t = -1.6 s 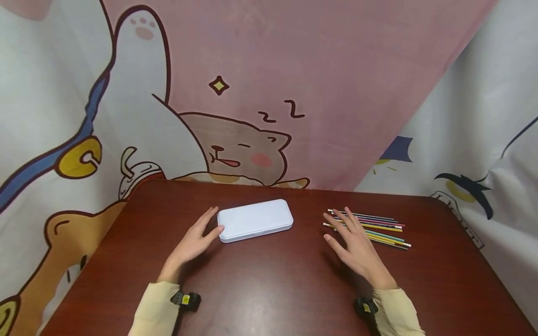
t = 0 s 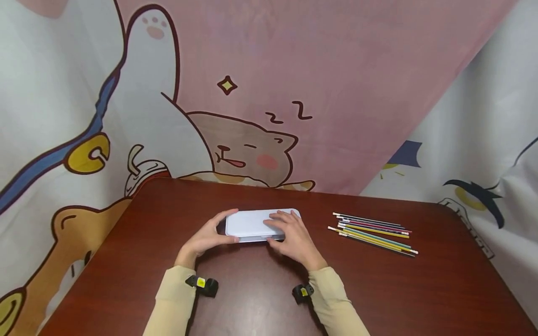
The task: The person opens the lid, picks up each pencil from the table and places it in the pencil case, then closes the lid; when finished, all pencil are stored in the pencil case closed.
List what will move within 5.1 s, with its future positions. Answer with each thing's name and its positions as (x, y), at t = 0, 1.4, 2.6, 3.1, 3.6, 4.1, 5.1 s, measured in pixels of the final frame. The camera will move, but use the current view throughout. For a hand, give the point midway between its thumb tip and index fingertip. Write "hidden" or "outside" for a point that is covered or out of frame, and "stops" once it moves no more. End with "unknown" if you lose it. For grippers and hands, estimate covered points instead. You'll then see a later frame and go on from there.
white pencil case: (262, 226) (261, 226) (265, 225) (266, 228) (266, 225) (265, 216) (266, 214)
right hand: (271, 231) (274, 227) (300, 225) (303, 221) (303, 209) (302, 188) (312, 187)

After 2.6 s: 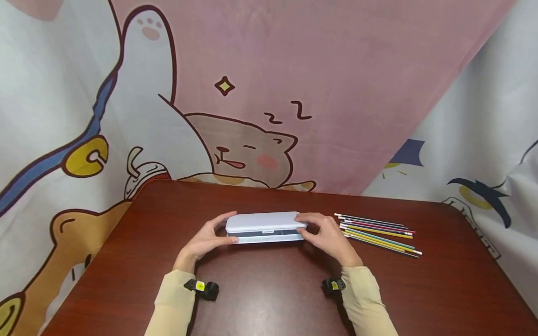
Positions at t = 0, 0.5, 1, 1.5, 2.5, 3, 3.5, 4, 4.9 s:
white pencil case: (266, 227) (266, 230) (266, 227) (265, 218) stops
right hand: (301, 226) (303, 222) (303, 211) (302, 188) (312, 188) (335, 201) (358, 211) (378, 221) (406, 243)

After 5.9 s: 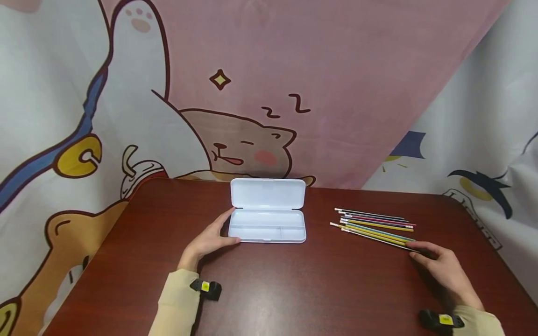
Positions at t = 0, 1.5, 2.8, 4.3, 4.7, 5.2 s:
black pencil: (380, 241) (355, 235) (312, 221) (275, 220) hidden hidden
right hand: (416, 249) (387, 240) (341, 223) (303, 219) (303, 220) (313, 220)

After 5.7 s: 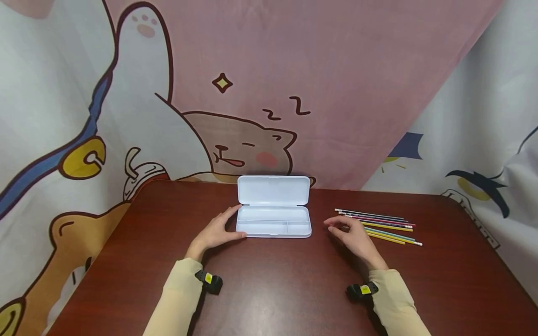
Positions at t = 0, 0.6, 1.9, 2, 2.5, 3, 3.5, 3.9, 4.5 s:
yellow pencil: (370, 234) (370, 234) (381, 237) (382, 237) (386, 239) (381, 239) (373, 237) (367, 233) (343, 228)
right hand: (333, 227) (361, 230) (391, 238) (393, 239) (395, 241) (390, 239) (381, 237) (373, 234) (346, 230)

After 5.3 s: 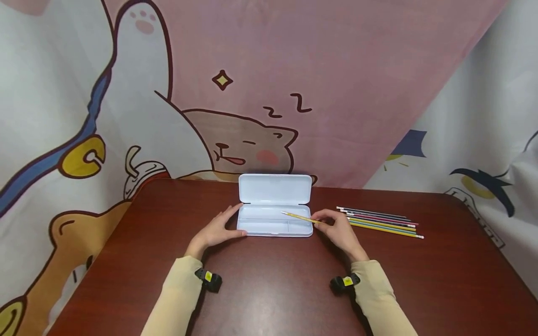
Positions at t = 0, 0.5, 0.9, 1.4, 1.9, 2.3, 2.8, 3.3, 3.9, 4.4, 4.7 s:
yellow pencil: (317, 222) (300, 218) (288, 214) (278, 214) stops
right hand: (320, 222) (304, 220) (292, 216) (282, 215) (280, 217) (281, 216) (290, 215) (311, 217) (333, 223) (353, 226) (365, 226)

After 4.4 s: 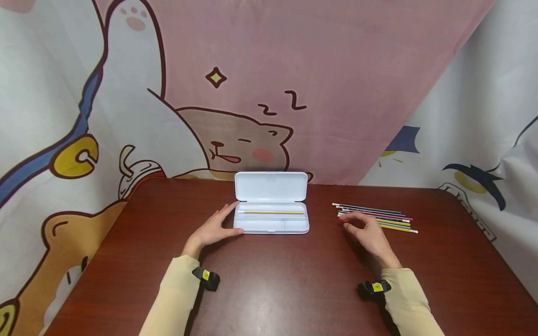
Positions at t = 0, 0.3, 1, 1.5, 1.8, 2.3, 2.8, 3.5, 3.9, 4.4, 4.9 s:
yellow pencil: (382, 226) (382, 226) (381, 225) (381, 229) (379, 231) (374, 234) (366, 229) (360, 225) (357, 227) (357, 231) (355, 232)
right hand: (349, 222) (360, 222) (370, 222) (366, 227) (363, 228) (358, 227) (354, 218) (356, 200) (357, 196) (354, 199) (359, 196)

